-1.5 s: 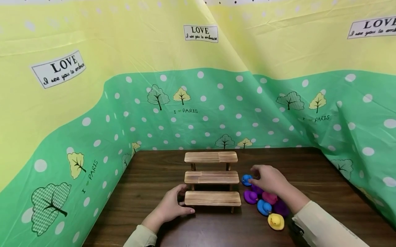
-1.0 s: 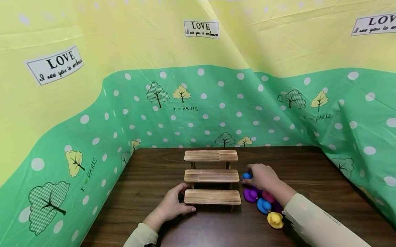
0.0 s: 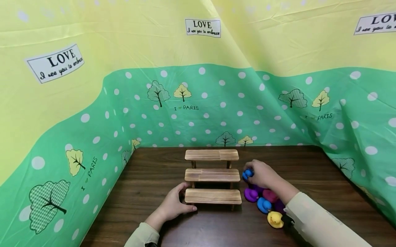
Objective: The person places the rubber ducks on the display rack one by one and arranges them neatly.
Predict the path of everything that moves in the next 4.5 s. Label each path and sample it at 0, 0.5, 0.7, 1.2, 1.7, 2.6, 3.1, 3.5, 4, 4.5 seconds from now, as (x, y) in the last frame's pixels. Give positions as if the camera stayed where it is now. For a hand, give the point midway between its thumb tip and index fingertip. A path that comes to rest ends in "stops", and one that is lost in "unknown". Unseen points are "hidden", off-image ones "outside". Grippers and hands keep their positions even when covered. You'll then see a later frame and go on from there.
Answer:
blue rubber duck: (247, 174) (249, 154) (247, 148) (230, 144) (214, 145) (196, 150) stops
right hand: (253, 177) (253, 156) (251, 149) (236, 145) (218, 145) (200, 150) (199, 152) (206, 147) (238, 145) (263, 158)

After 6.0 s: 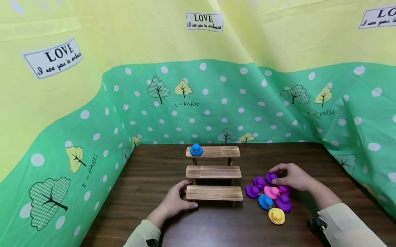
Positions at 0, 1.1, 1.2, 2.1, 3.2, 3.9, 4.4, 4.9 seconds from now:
purple rubber duck: (271, 178) (270, 175) (269, 173) (248, 145) (221, 145) (214, 149) stops
right hand: (278, 178) (276, 175) (276, 173) (255, 144) (226, 144) (220, 147) (221, 147) (234, 143)

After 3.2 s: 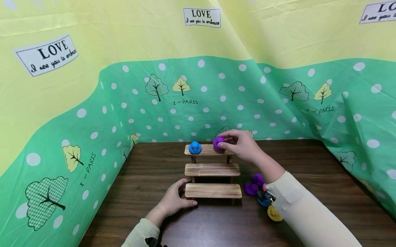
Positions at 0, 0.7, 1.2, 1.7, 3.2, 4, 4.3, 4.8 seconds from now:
right hand: (225, 142) (219, 145) (219, 145) (233, 141) (263, 175) (264, 180) stops

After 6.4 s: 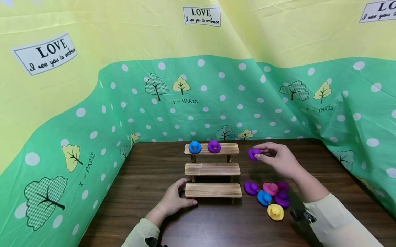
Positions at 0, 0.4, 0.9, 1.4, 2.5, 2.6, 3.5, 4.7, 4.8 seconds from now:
purple rubber duck: (254, 154) (249, 148) (239, 147) (233, 147) stops
right hand: (262, 153) (258, 147) (247, 145) (240, 144) (242, 142) (246, 142) (256, 184) (258, 189) (258, 189)

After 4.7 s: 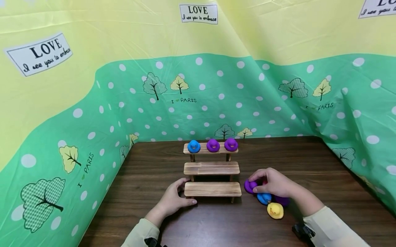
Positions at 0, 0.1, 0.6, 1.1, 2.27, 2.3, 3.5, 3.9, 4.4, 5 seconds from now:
purple rubber duck: (251, 186) (251, 186) (250, 186) (250, 186) (249, 168) (249, 168) (218, 172) (210, 170) (199, 169) (195, 167)
right hand: (257, 188) (257, 187) (257, 187) (257, 186) (257, 169) (257, 169) (224, 172) (215, 170) (203, 169) (198, 168)

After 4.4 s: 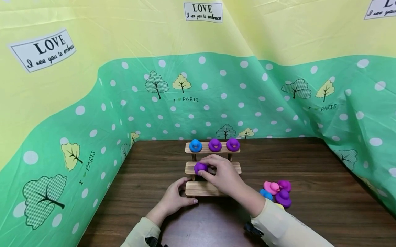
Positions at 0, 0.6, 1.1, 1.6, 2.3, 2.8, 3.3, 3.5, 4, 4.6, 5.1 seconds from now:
right hand: (204, 169) (200, 168) (199, 168) (201, 168) (222, 170) (258, 168) (284, 173) (287, 178) (288, 184) (291, 185) (293, 187)

